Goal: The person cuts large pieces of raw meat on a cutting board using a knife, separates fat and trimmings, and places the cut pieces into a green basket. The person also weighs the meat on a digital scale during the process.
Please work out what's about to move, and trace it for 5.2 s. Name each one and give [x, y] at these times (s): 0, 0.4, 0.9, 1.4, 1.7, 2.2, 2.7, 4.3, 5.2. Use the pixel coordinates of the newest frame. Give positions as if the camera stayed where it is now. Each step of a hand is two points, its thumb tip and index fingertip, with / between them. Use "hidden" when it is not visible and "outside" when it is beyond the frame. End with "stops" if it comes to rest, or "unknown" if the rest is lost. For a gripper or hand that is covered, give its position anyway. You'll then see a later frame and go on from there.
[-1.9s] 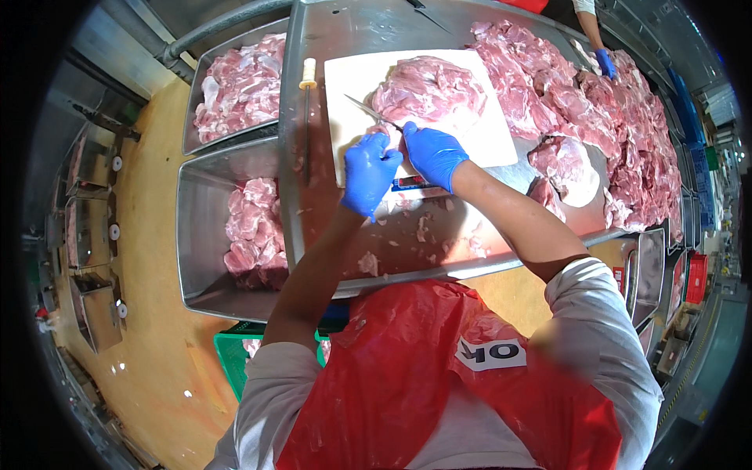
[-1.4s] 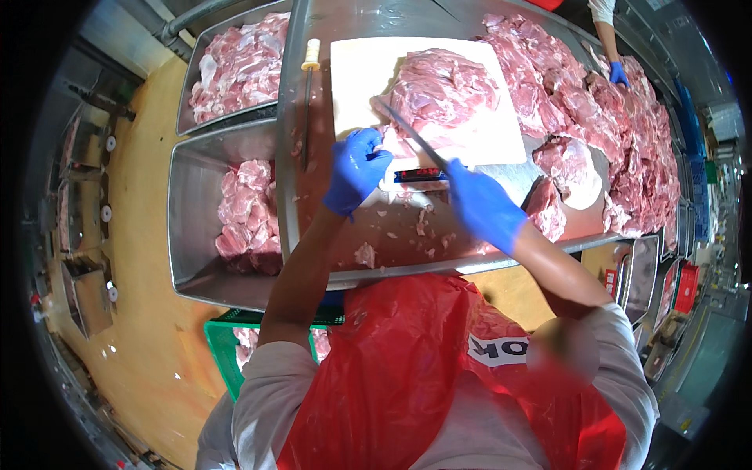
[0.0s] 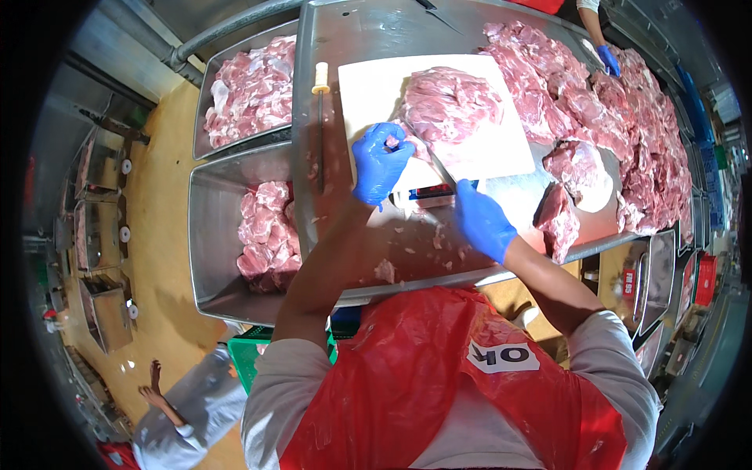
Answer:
black-handled butcher knife: [442, 170] [425, 161] [489, 139] [530, 175] [537, 176] [521, 97] [489, 128] [472, 118] [525, 197]
large lean pink meat cut: [450, 106] [450, 106] [450, 106] [450, 106] [450, 106] [457, 115] [456, 115] [444, 125] [465, 128]
small meat trimming: [397, 140] [375, 130] [384, 170] [334, 167] [277, 56] hidden hidden hidden hidden
small meat trimming: hidden hidden hidden hidden hidden hidden hidden [477, 81] [245, 51]
left hand: [405, 142]/[401, 140] [381, 133]/[375, 129] [377, 174]/[381, 165] [323, 172]/[329, 157] [270, 65]/[253, 50] [402, 118]/[395, 114] [446, 82]/[442, 77] [478, 82]/[469, 76] [198, 27]/outside
right hand: [457, 196]/[460, 187] [445, 197]/[449, 179] [498, 173]/[503, 166] [527, 202]/[530, 202] [532, 201]/[532, 203] [517, 99]/[508, 103] [489, 110]/[478, 109] [469, 108]/[461, 118] [523, 190]/[515, 199]

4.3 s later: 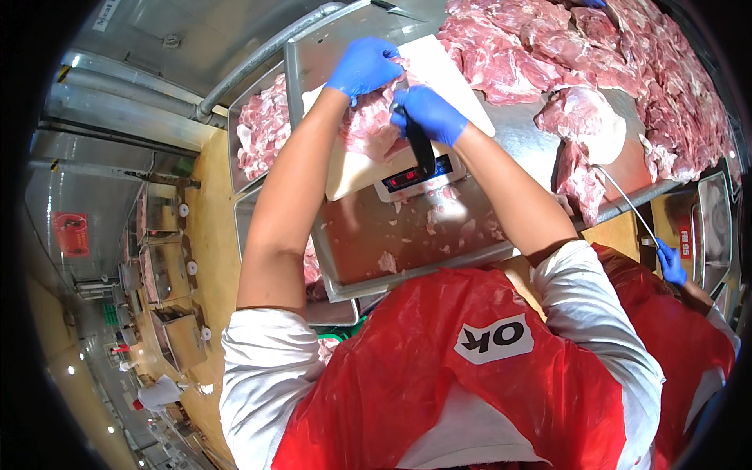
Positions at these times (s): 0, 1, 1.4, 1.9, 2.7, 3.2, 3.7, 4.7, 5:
black-handled butcher knife: [403, 103] [479, 162] [508, 90] [425, 75] [407, 100] [284, 210] [386, 221] [581, 220] [593, 214]
large lean pink meat cut: [376, 120] [377, 118] [377, 118] [395, 108] [378, 144] [294, 249] [256, 265] hidden hidden
small meat trimming: [398, 68] [222, 116] hidden hidden hidden hidden hidden hidden hidden
left hand: [397, 70]/[392, 67] [182, 114]/[174, 93] [230, 94]/[236, 90] [372, 93]/[363, 82] [358, 139]/[352, 111] [273, 257]/[257, 236] [293, 282]/[293, 272] [551, 182]/[534, 161] [557, 187]/[559, 152]
right hand: [396, 96]/[392, 107] [471, 156]/[471, 167] [504, 87]/[499, 93] [423, 74]/[418, 81] [411, 103]/[406, 106] [287, 211]/[289, 216] [393, 236]/[392, 242] [580, 238]/[570, 238] [591, 219]/[582, 224]

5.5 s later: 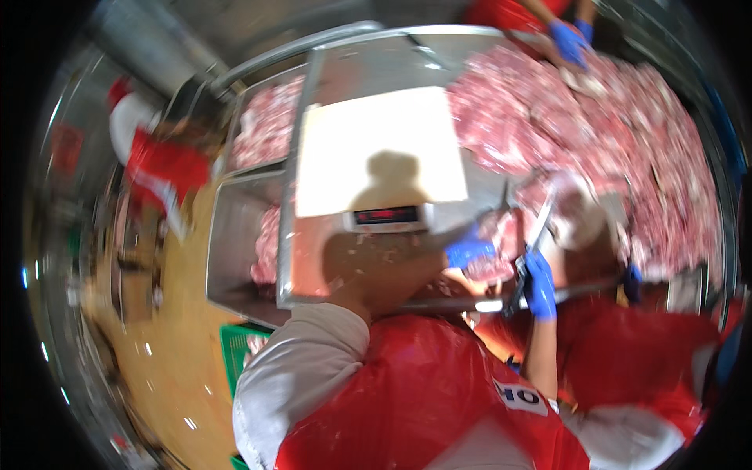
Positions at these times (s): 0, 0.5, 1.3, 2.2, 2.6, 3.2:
black-handled butcher knife: [533, 241] [518, 259] [516, 274] [597, 217] [569, 229] [570, 229]
elongated red meat piece: [496, 246] [310, 155] [239, 64] hidden hidden hidden
round meat cut with white fat cap: [564, 207] [564, 207] [564, 207] [547, 214] [528, 234] [505, 210]
left hand: [500, 247]/[491, 219] [295, 185]/[305, 178] [223, 35]/[223, 30] [539, 208]/[529, 187] [513, 215]/[526, 221] [469, 233]/[459, 221]
right hand: [527, 257]/[521, 251] [512, 260]/[497, 246] [508, 283]/[497, 281] [592, 219]/[587, 219] [566, 232]/[561, 235] [563, 235]/[556, 231]

